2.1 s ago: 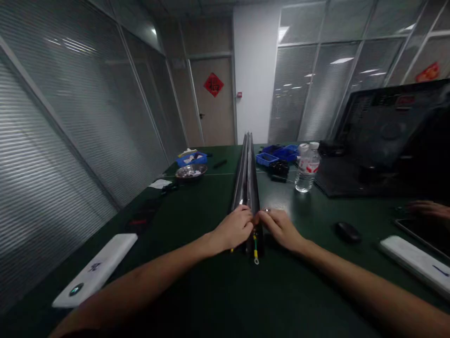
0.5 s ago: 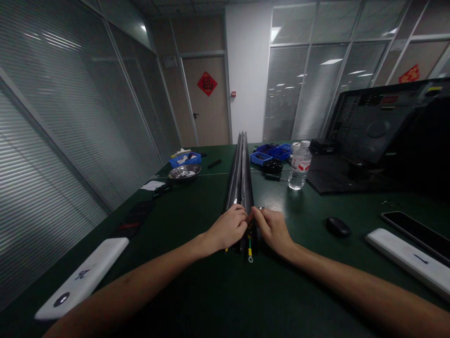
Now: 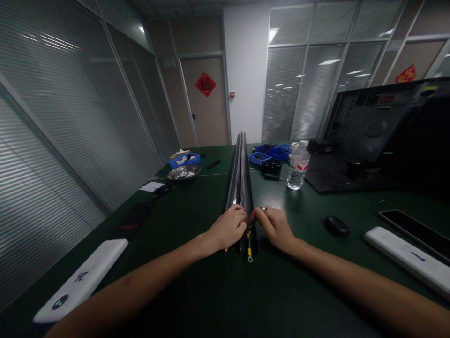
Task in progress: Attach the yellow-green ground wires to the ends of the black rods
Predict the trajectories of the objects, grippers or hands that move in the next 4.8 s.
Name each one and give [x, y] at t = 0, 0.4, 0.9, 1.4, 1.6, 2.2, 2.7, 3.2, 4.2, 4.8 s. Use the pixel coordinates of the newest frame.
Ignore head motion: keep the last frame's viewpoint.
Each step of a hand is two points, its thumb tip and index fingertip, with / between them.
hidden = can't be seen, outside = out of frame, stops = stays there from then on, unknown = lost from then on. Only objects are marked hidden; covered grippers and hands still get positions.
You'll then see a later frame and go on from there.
black smartphone: [133, 221] [133, 221] [133, 221] [133, 221] [133, 221] [133, 221] [134, 215] [140, 211] [166, 193] hidden
small metal wrench: [262, 210] [258, 211] [258, 213] [258, 211] [262, 211] [259, 215] [259, 216] [261, 214] [258, 220] [259, 213]
left hand: [246, 222]/[250, 230] [246, 222]/[249, 229] [246, 222]/[249, 229] [246, 222]/[249, 229] [246, 222]/[250, 229] [223, 211]/[231, 208] [149, 214]/[127, 205] unknown
right hand: [256, 211]/[255, 224] [253, 215]/[251, 227] [252, 216]/[251, 227] [253, 213]/[253, 226] [256, 211]/[254, 223] [253, 218]/[252, 229] [253, 218]/[254, 230] [255, 216]/[253, 227] [252, 220]/[254, 233] [253, 214]/[253, 228]

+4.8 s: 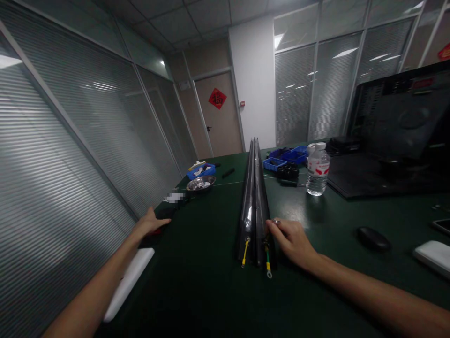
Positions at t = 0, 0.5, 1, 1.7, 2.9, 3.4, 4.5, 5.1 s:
right hand: [270, 224]/[271, 238] [270, 220]/[271, 234] [268, 220]/[267, 230] [268, 223]/[269, 235] stops

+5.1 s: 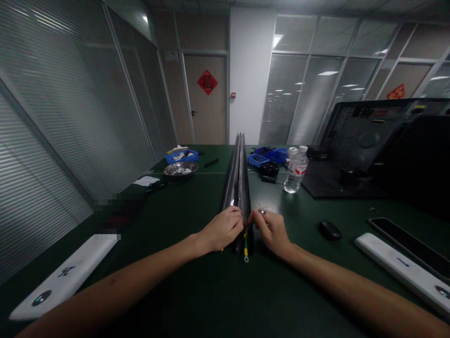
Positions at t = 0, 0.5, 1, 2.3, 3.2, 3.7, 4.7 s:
left hand: [246, 220]/[246, 230] [245, 221]/[244, 231] [246, 221]/[245, 231] [246, 231]/[242, 230] [245, 231]/[244, 229] [244, 231]/[246, 228] [238, 218]/[244, 219]

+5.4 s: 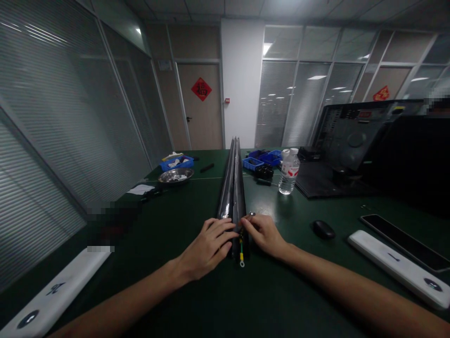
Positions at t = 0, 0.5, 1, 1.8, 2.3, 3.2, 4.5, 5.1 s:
left hand: [229, 245]/[241, 237] [243, 249]/[243, 241] [242, 245]/[243, 248] stops

